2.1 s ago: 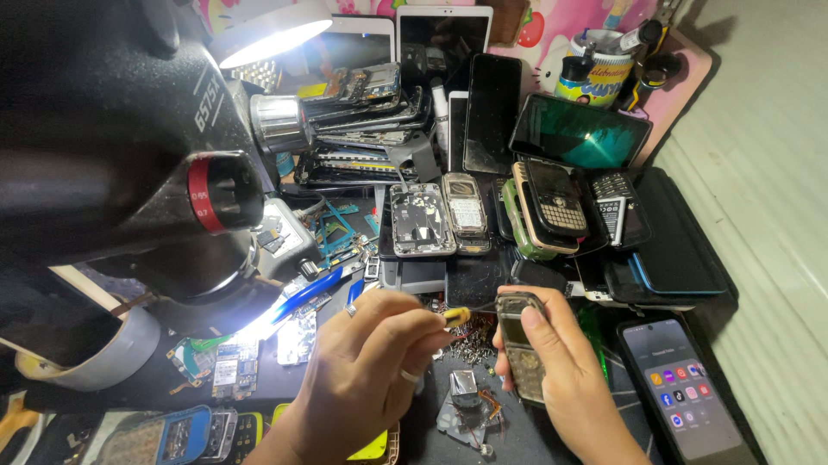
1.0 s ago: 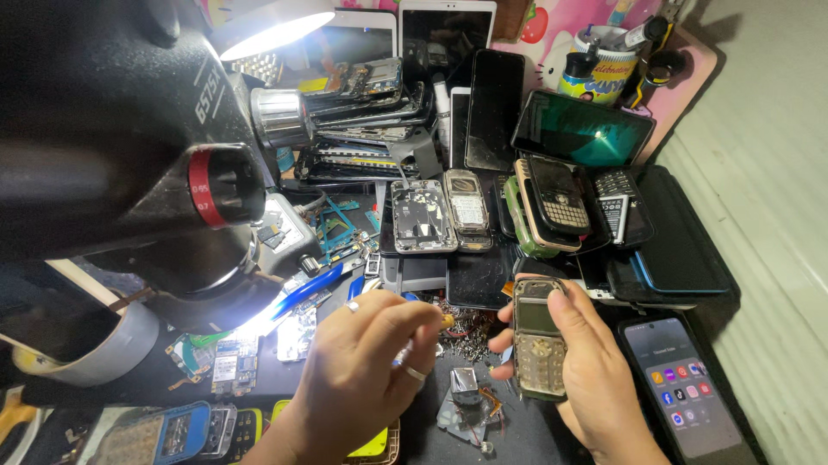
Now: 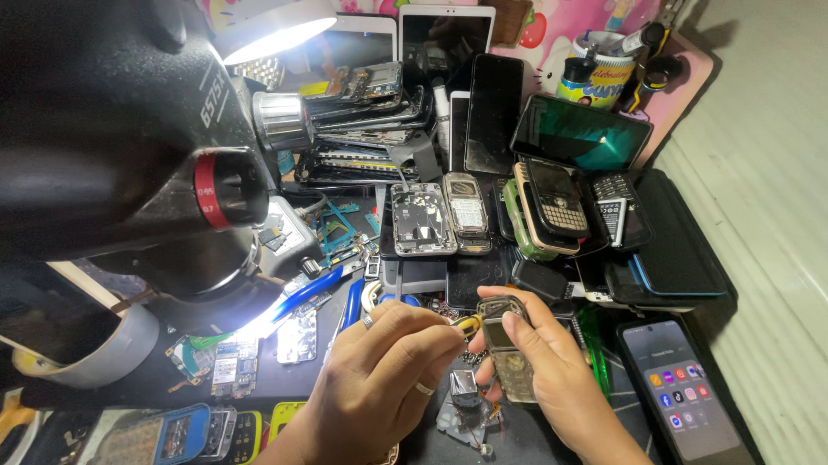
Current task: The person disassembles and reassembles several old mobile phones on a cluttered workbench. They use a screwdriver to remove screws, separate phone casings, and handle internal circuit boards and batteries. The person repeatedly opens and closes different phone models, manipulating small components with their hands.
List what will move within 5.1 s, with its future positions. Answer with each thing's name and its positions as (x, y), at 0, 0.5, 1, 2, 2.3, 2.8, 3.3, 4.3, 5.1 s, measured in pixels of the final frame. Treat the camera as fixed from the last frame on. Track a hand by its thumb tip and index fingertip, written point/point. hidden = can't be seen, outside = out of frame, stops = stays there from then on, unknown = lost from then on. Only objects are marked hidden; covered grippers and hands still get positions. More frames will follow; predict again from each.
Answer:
left hand: (456, 354)/(451, 334) (454, 357)/(455, 336) (430, 362)/(460, 334) (452, 340)/(453, 318) (447, 349)/(457, 325) (450, 337)/(451, 317) (446, 338)/(452, 319) (450, 340)/(454, 318) (437, 333)/(437, 318)
right hand: (512, 315)/(480, 289) (512, 315)/(480, 289) (517, 320)/(490, 295) (525, 314)/(503, 289) (524, 313)/(502, 290) (518, 316)/(498, 294) stops

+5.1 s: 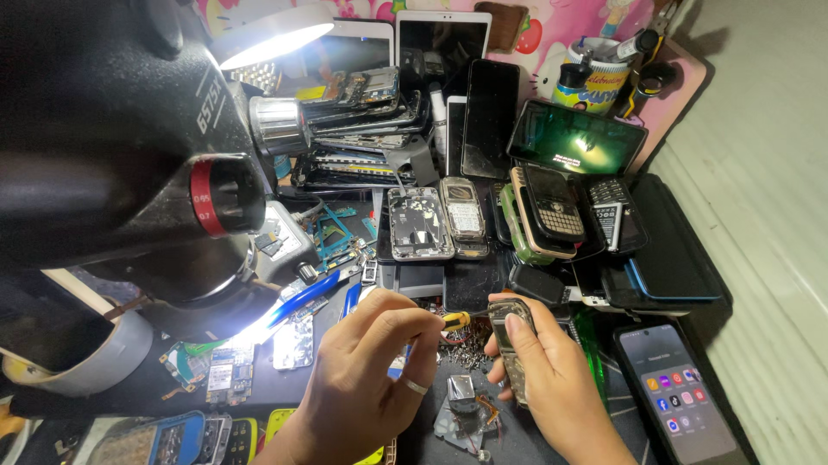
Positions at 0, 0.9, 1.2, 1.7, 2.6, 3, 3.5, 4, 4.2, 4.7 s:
green and gold keypad phone: (511, 351) (543, 339) (543, 337) (543, 339) (544, 340) (540, 337) (548, 333) stops
yellow and black screwdriver: (454, 320) (474, 346) (481, 346) (479, 343) (479, 348) (479, 346) (479, 355) (483, 353) stops
left hand: (432, 338)/(432, 323) (446, 367)/(451, 352) (455, 375)/(469, 360) (451, 373)/(467, 357) (456, 373)/(466, 363) (455, 373)/(468, 363) (455, 372)/(461, 364) (461, 377)/(469, 371) (463, 379)/(471, 371) (468, 384)/(474, 370)
right hand: (513, 320)/(491, 298) (578, 287)/(513, 283) (579, 286)/(514, 281) (577, 286)/(511, 281) (575, 286)/(510, 284) (577, 284)/(506, 280) (581, 284)/(517, 275) (579, 283)/(512, 276) (579, 284)/(511, 276) (584, 293)/(527, 275)

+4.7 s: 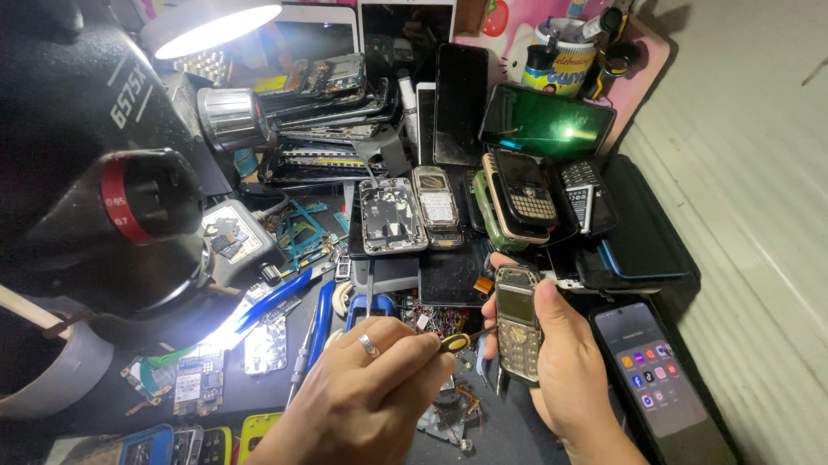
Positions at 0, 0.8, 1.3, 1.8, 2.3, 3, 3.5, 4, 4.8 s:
left hand: (437, 381)/(442, 366) (441, 374)/(447, 354) (446, 359)/(436, 337) (441, 358)/(439, 330) (434, 358)/(430, 339) (428, 372)/(437, 347) (436, 373)/(445, 340) (432, 376)/(451, 346) (425, 350)/(426, 330)

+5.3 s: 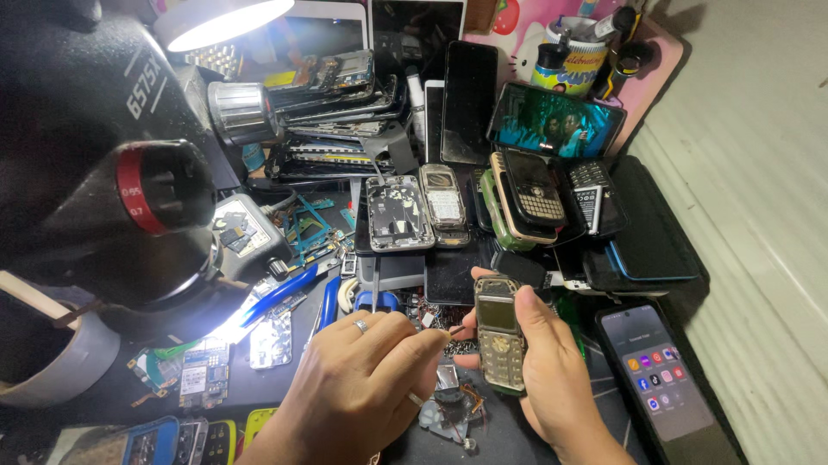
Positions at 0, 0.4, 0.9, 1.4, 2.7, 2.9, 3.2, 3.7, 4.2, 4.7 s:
green and gold keypad phone: (501, 335) (503, 334) (501, 334) (500, 334) (518, 328) (515, 328) (518, 326) (515, 329) stops
yellow and black screwdriver: (444, 336) (446, 343) (472, 358) (474, 358) (473, 362) (473, 353) (483, 345) (481, 352) (468, 354) (468, 354)
left hand: (432, 361)/(438, 338) (427, 364)/(430, 343) (449, 384)/(453, 361) (453, 385)/(456, 362) (448, 369)/(450, 358) (450, 356)/(449, 346) (437, 366)/(466, 338) (438, 373)/(458, 354) (455, 391)/(448, 359) (462, 385)/(458, 353)
right hand: (533, 285)/(479, 276) (534, 283)/(479, 277) (536, 282)/(474, 269) (536, 283)/(475, 267) (604, 311)/(521, 260) (601, 303)/(512, 260) (617, 297)/(515, 256) (604, 299)/(509, 257) (591, 303)/(498, 262) (597, 301)/(498, 261)

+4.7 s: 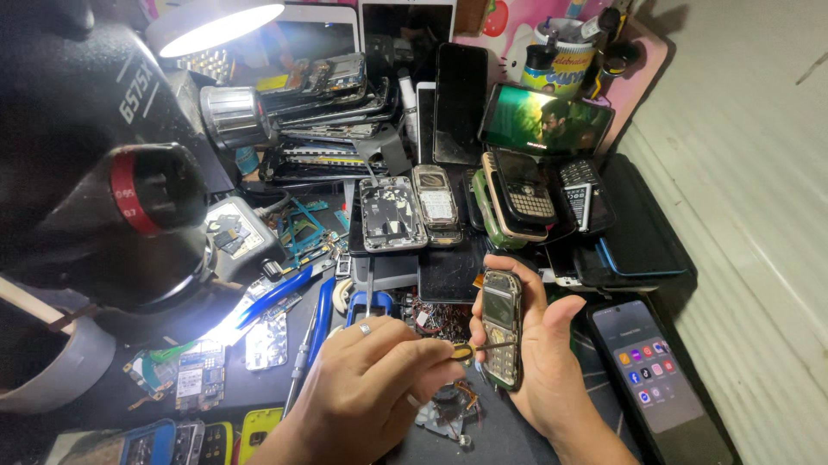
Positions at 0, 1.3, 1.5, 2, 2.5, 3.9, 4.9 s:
green and gold keypad phone: (502, 329) (503, 327) (500, 329) (503, 327) (503, 327) (474, 326) (515, 315)
yellow and black screwdriver: (461, 351) (468, 351) (461, 352) (469, 349) (471, 349) (490, 391) (451, 332)
left hand: (455, 382)/(450, 351) (429, 390)/(441, 373) (447, 368)/(448, 346) (431, 372)/(449, 347) (443, 375)/(449, 349) (470, 394)/(486, 358) (445, 347)/(442, 317)
right hand: (586, 297)/(491, 261) (583, 293)/(487, 260) (583, 293)/(487, 260) (586, 293)/(490, 258) (591, 291)/(487, 259) (497, 305)/(464, 274) (556, 278)/(513, 245)

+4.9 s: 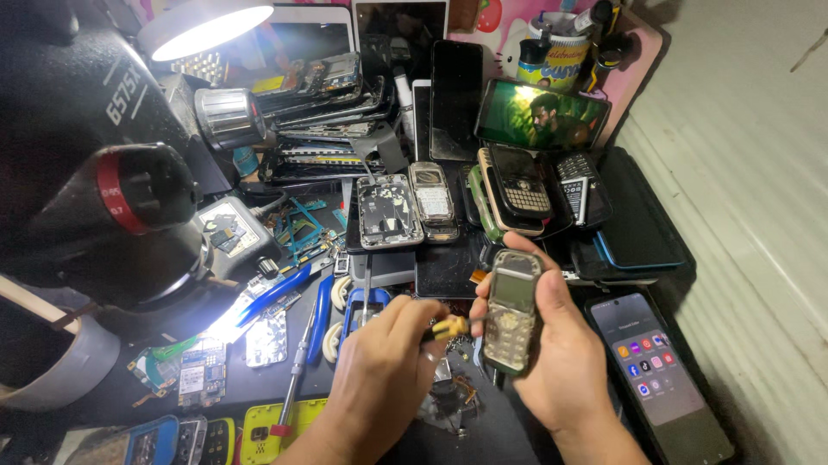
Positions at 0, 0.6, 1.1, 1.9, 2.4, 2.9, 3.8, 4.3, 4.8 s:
green and gold keypad phone: (512, 311) (517, 307) (423, 334) (499, 310) (490, 323) (487, 326) stops
yellow and black screwdriver: (449, 328) (461, 342) (332, 264) (428, 289) (435, 308) (438, 313) (443, 317) (446, 323) (452, 330)
left hand: (443, 343)/(440, 313) (470, 367)/(449, 373) (373, 292)/(377, 305) (400, 308)/(403, 293) (411, 335)/(410, 324) (418, 340)/(413, 328) (423, 346)/(418, 333) (416, 355)/(424, 341) (426, 378)/(437, 355)
right hand: (553, 273)/(510, 242) (573, 273)/(532, 236) (508, 287)/(430, 299) (539, 271)/(481, 252) (528, 276)/(473, 255) (524, 278)/(466, 260) (522, 278)/(458, 270) (523, 279)/(463, 264) (521, 276)/(461, 263)

